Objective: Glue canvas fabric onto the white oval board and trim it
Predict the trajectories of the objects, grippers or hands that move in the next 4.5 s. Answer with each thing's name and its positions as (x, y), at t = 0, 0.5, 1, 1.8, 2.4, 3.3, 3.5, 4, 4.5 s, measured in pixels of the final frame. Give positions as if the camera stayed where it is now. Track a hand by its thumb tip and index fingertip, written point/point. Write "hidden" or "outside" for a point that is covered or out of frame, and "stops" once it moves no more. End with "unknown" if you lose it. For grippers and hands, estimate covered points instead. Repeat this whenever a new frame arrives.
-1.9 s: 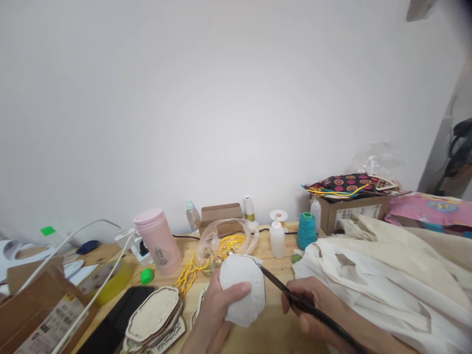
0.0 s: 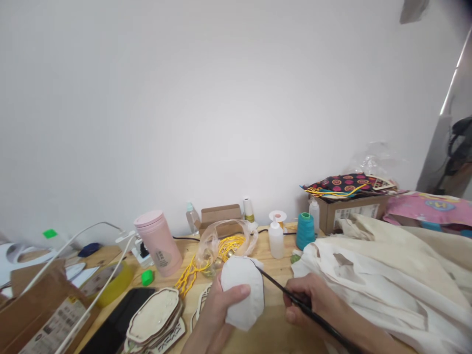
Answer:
white fabric-covered oval board: (243, 291) (244, 290) (243, 289) (251, 293) (254, 294) (249, 289) (249, 288) (264, 292) (226, 262)
black scissors: (304, 307) (301, 303) (301, 303) (303, 306) (304, 307) (304, 298) (304, 296) (302, 296) (305, 290)
left hand: (250, 286)/(247, 265) (252, 281)/(245, 253) (251, 282)/(246, 256) (260, 286)/(255, 267) (263, 288)/(259, 270) (259, 285)/(251, 265) (257, 285)/(253, 267) (268, 294)/(279, 286) (231, 262)/(225, 256)
right hand: (283, 316)/(297, 317) (286, 319)/(289, 317) (287, 316)/(289, 318) (281, 316)/(290, 314) (278, 301)/(297, 314) (290, 311)/(291, 310) (286, 295)/(294, 305) (284, 275)/(283, 306) (287, 275)/(285, 290)

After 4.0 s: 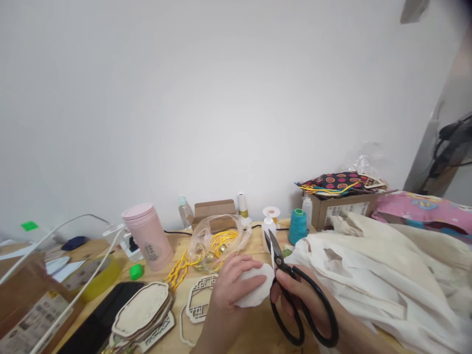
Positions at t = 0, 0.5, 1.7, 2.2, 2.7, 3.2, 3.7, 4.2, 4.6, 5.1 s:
white fabric-covered oval board: (255, 285) (218, 256) (235, 280) (232, 284) (262, 273) (237, 265) (228, 268) stops
black scissors: (292, 289) (295, 284) (287, 298) (296, 291) (299, 281) (293, 273) (286, 289) (284, 286) stops
left hand: (259, 287)/(270, 279) (223, 256)/(217, 250) (238, 265)/(233, 253) (238, 270)/(237, 248) (242, 261)/(267, 274) (241, 262)/(227, 243) (235, 259)/(223, 244) (235, 260)/(228, 249) stops
right hand: (276, 269)/(273, 299) (279, 269)/(276, 284) (266, 295)/(285, 315) (272, 285)/(279, 289) (277, 271)/(278, 258) (273, 270)/(275, 255) (270, 288)/(275, 291) (271, 288)/(287, 293) (269, 289)/(283, 291) (274, 282)/(279, 274)

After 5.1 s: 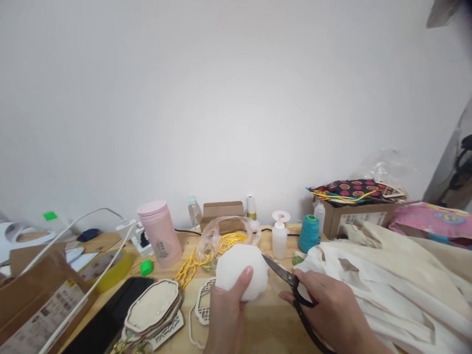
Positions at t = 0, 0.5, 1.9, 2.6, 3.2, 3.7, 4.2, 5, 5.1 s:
white fabric-covered oval board: (242, 271) (243, 271) (239, 268) (241, 270) (242, 270) (246, 273) (273, 303) (244, 270) (242, 270)
black scissors: (299, 292) (295, 295) (313, 287) (296, 291) (295, 292) (308, 284) (310, 289) (301, 295) (299, 296)
left hand: (251, 264)/(240, 253) (248, 264)/(238, 250) (245, 260)/(236, 248) (248, 261)/(237, 247) (250, 264)/(242, 253) (251, 264)/(243, 252) (275, 287)/(270, 272) (247, 266)/(240, 249) (245, 266)/(239, 249)
right hand: (287, 289)/(292, 281) (279, 292)/(286, 302) (323, 255)/(290, 263) (282, 291)/(293, 297) (282, 291)/(294, 301) (287, 271)/(298, 290) (294, 268)/(285, 273) (298, 291)/(276, 283) (307, 298)/(276, 292)

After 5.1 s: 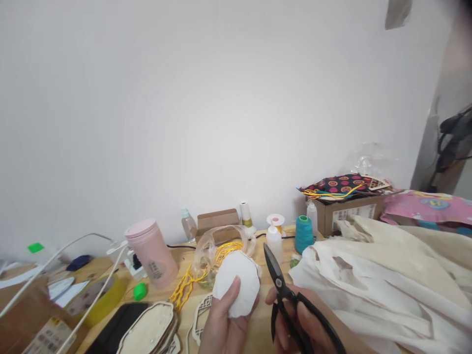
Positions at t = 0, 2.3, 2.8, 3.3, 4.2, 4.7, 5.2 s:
white fabric-covered oval board: (237, 283) (256, 291) (251, 290) (250, 290) (245, 287) (249, 289) (250, 289)
left hand: (240, 279)/(233, 261) (262, 285)/(245, 267) (260, 282)/(241, 264) (257, 281)/(242, 261) (251, 280)/(239, 261) (257, 282)/(247, 261) (258, 282)/(246, 261)

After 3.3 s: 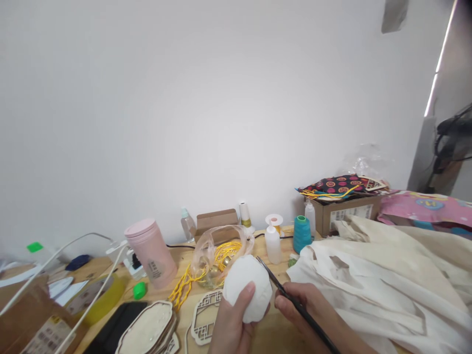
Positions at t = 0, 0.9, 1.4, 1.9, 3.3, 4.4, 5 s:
white fabric-covered oval board: (248, 288) (243, 285) (248, 287) (248, 287) (245, 288) (250, 292) (241, 281)
left hand: (255, 280)/(241, 260) (249, 278)/(238, 260) (255, 280)/(245, 260) (256, 280)/(245, 260) (252, 280)/(237, 260) (257, 287)/(243, 263) (245, 279)/(238, 265)

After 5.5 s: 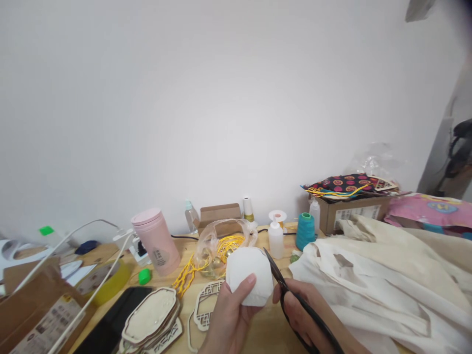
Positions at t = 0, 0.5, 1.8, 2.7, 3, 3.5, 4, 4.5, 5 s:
white fabric-covered oval board: (249, 276) (250, 277) (241, 275) (238, 273) (238, 273) (238, 274) (237, 275) (241, 277) (244, 279)
left hand: (255, 271)/(247, 256) (255, 271)/(245, 253) (248, 268)/(239, 255) (245, 268)/(237, 254) (246, 268)/(239, 255) (244, 269)/(242, 255) (242, 270)/(234, 250) (245, 270)/(241, 251) (250, 273)/(241, 254)
right hand: (283, 290)/(280, 310) (276, 289)/(292, 309) (274, 295)/(295, 314) (276, 302)/(296, 317) (276, 299)/(296, 314) (277, 300)/(299, 316) (277, 323)/(284, 319) (277, 319)/(283, 313) (275, 302)/(294, 316)

